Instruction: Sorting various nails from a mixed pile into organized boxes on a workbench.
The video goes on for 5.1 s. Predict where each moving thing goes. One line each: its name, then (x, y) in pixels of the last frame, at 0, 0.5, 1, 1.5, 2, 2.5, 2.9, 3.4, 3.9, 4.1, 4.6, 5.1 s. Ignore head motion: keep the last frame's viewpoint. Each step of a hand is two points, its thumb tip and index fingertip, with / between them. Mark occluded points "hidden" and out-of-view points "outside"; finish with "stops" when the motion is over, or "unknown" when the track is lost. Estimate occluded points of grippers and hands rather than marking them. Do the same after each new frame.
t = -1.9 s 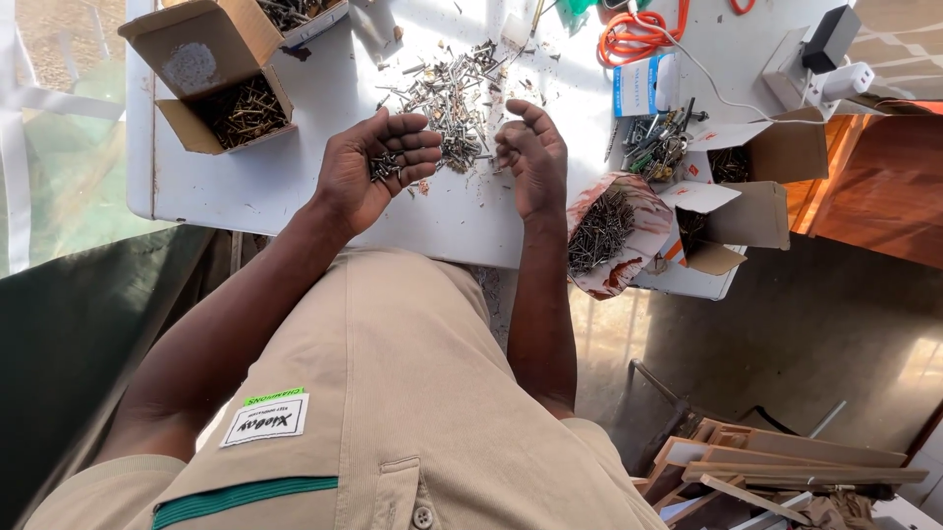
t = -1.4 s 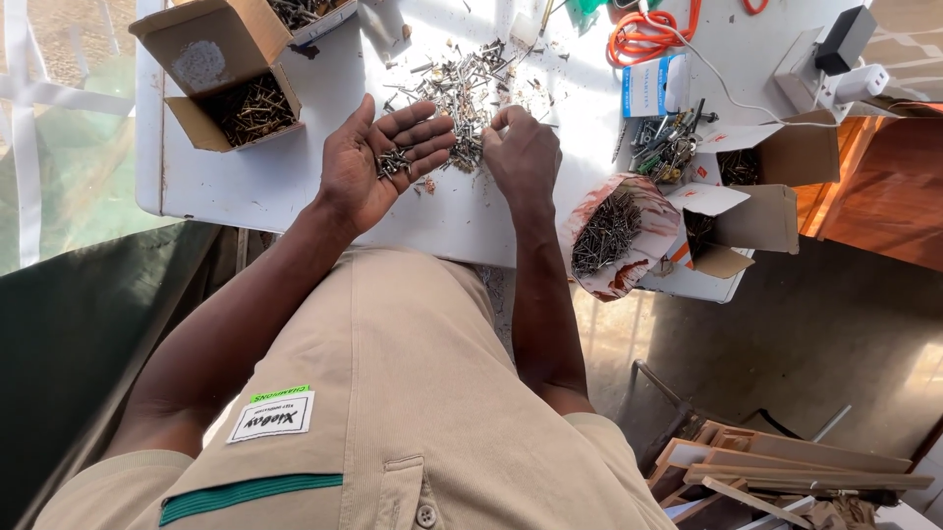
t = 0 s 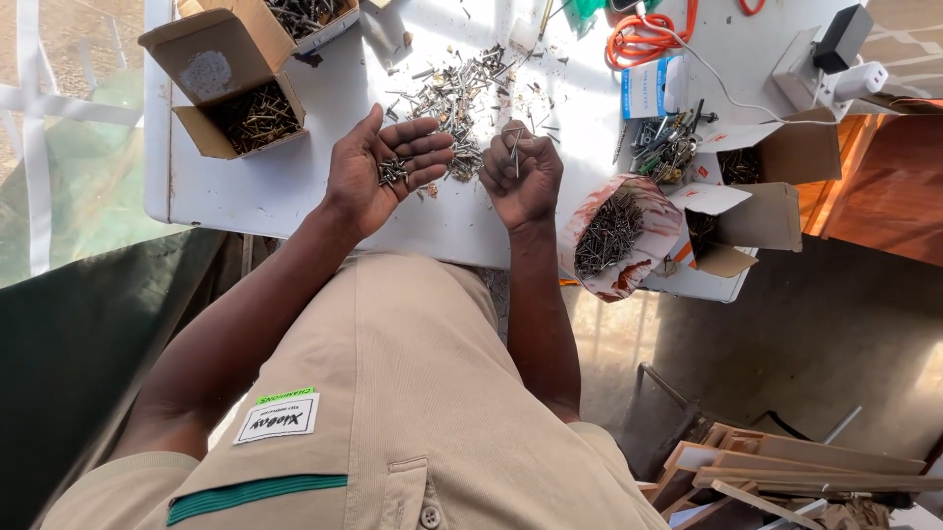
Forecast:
handful of short dark nails: (392, 171) (390, 170) (375, 168) (370, 172) (382, 177) (381, 175) (375, 176) (378, 179) (379, 179) (373, 177) stops
small bunch of long silver nails: (514, 153) hidden hidden hidden (521, 118) (527, 123) (532, 128) (538, 134) hidden hidden hidden (558, 91)
left hand: (373, 107)/(433, 122) (370, 107)/(429, 122) (357, 103)/(417, 119) (352, 108)/(412, 125) (367, 111)/(425, 132) (365, 113)/(422, 132) (358, 114)/(415, 131) (364, 118)/(419, 137) (365, 116)/(421, 136) (358, 114)/(414, 134) (362, 116)/(416, 136) (354, 118)/(409, 135)
right hand: (520, 143)/(517, 143) (520, 119)/(512, 134) (483, 81)/(492, 92) (482, 100)/(488, 111) (525, 106)/(513, 122) (492, 77)/(510, 88) (505, 96)/(501, 101) (547, 126)/(540, 126) (498, 108)/(495, 116) (509, 102)/(516, 113) (523, 61)/(529, 73) (572, 72)/(563, 82)

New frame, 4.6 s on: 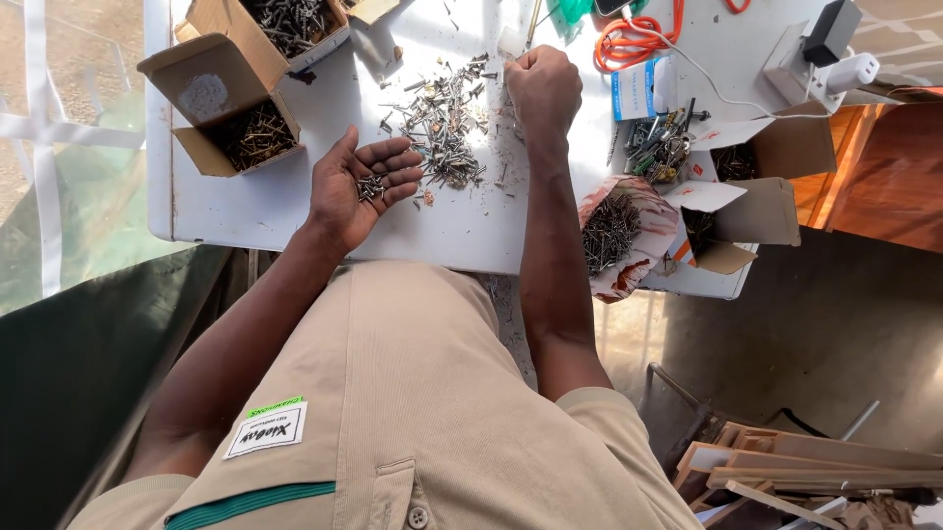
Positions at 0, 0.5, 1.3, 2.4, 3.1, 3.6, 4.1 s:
handful of short dark nails: (370, 187) (364, 189) (358, 182) (362, 184) (365, 183) (351, 187) (368, 180)
small bunch of long silver nails: hidden (545, 95) hidden hidden (496, 103) hidden hidden
left hand: (354, 128)/(408, 145) (346, 130)/(401, 145) (338, 123)/(394, 138) (343, 124)/(399, 141) (337, 124)/(399, 137) (334, 134)/(366, 145) (359, 146)/(384, 150)
right hand: (512, 68)/(518, 78) (558, 76)/(550, 86) (541, 39)/(553, 46) outside/(480, 4) (552, 68)/(505, 17) (636, 159)/(611, 158) (626, 169)/(621, 172)

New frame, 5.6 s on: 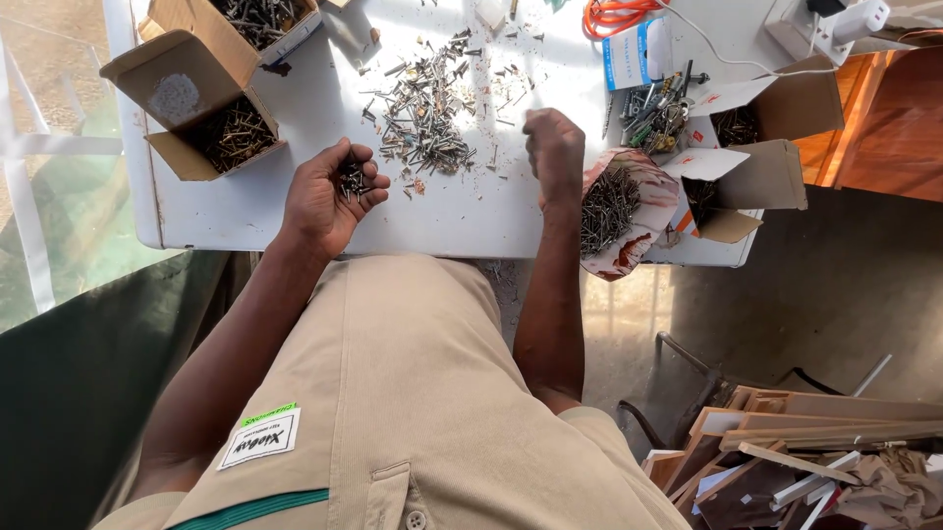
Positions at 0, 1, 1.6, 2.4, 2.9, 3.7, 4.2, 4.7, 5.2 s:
right hand: (531, 120)/(524, 128) (503, 128)/(510, 121) (556, 102)/(546, 112) (564, 107)/(554, 115) (503, 119)/(500, 126) (431, 127)/(452, 123) (452, 85)/(459, 67) (478, 86)/(476, 81) (479, 96)/(475, 94)

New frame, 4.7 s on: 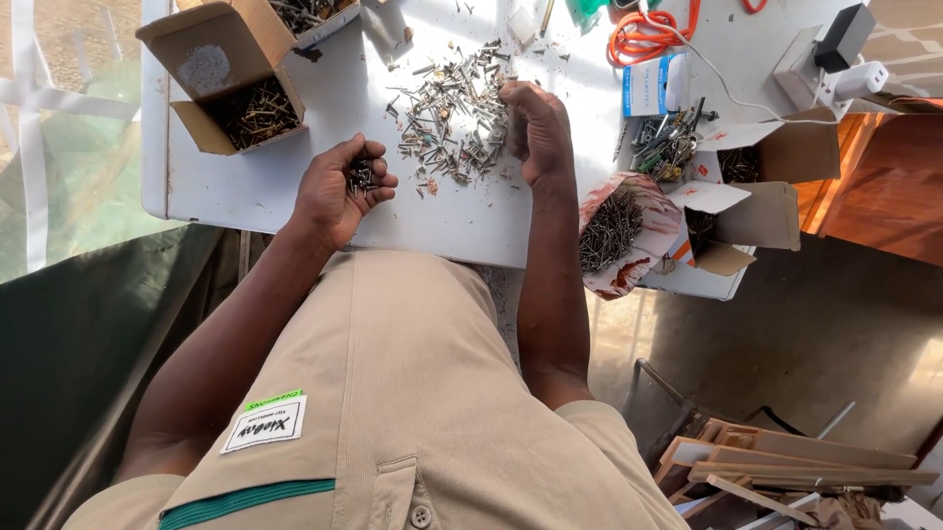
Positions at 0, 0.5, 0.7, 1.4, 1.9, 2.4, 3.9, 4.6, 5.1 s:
small bunch of thin nails: hidden hidden hidden hidden (532, 122) hidden hidden (526, 104) (535, 129)
right hand: (503, 91)/(499, 86) (503, 101)/(498, 99) (499, 99)/(505, 90) (496, 94)/(493, 97) (552, 112)/(534, 111) (506, 109)/(529, 109) (479, 92)/(486, 88) (518, 117)/(524, 112) (544, 117)/(536, 120)

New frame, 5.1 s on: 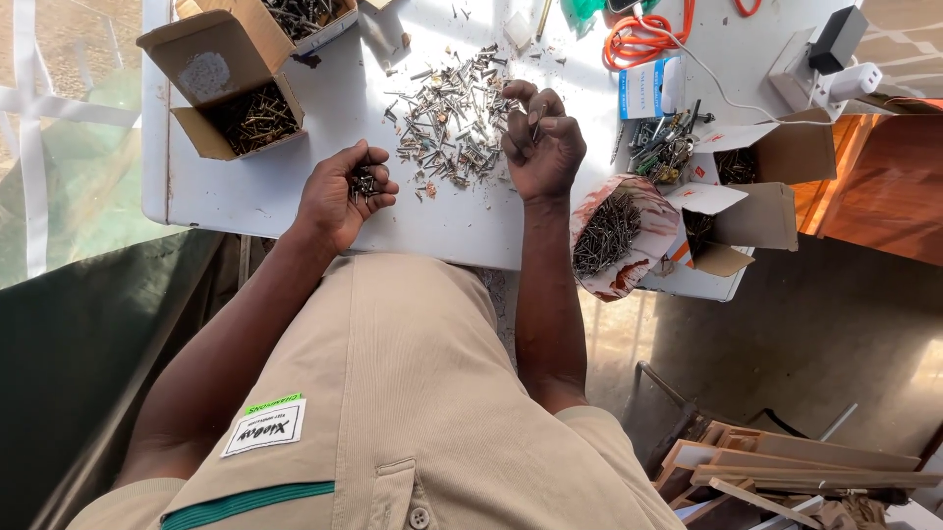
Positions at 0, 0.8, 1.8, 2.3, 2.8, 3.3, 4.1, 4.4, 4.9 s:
right hand: (543, 121)/(536, 124) (459, 106)/(479, 113) (470, 97)/(479, 107) (455, 74)/(464, 78) (480, 82)/(486, 87) (460, 96)/(467, 106) (467, 79)/(472, 80) (474, 76)/(486, 88) (479, 69)/(474, 73)

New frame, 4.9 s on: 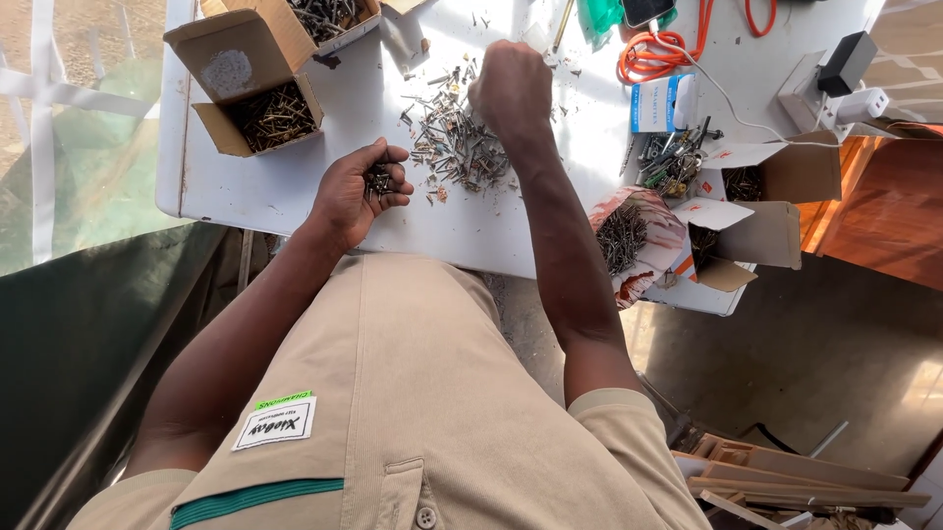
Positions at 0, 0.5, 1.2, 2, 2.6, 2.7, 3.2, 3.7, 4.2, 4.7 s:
handful of short dark nails: (377, 181) (379, 184) (412, 146) (460, 172) (444, 152) (445, 151) (426, 134) (433, 136) stops
left hand: (381, 140)/(404, 155) (381, 143)/(405, 158) (363, 93)/(439, 94) (384, 96)/(450, 103) (428, 102)/(477, 91) (424, 100)/(478, 89) (403, 84)/(465, 69) (407, 85)/(470, 75) (409, 87)/(471, 81) (415, 85)/(471, 70)
right hand: (495, 77)/(490, 81) (490, 87)/(490, 89) (475, 143)/(457, 151) (471, 140)/(440, 128) (499, 146)/(426, 117) (531, 151)/(458, 110) (436, 158)/(452, 164) (447, 156)/(455, 167) (497, 159)/(485, 167) (448, 128)/(457, 124)

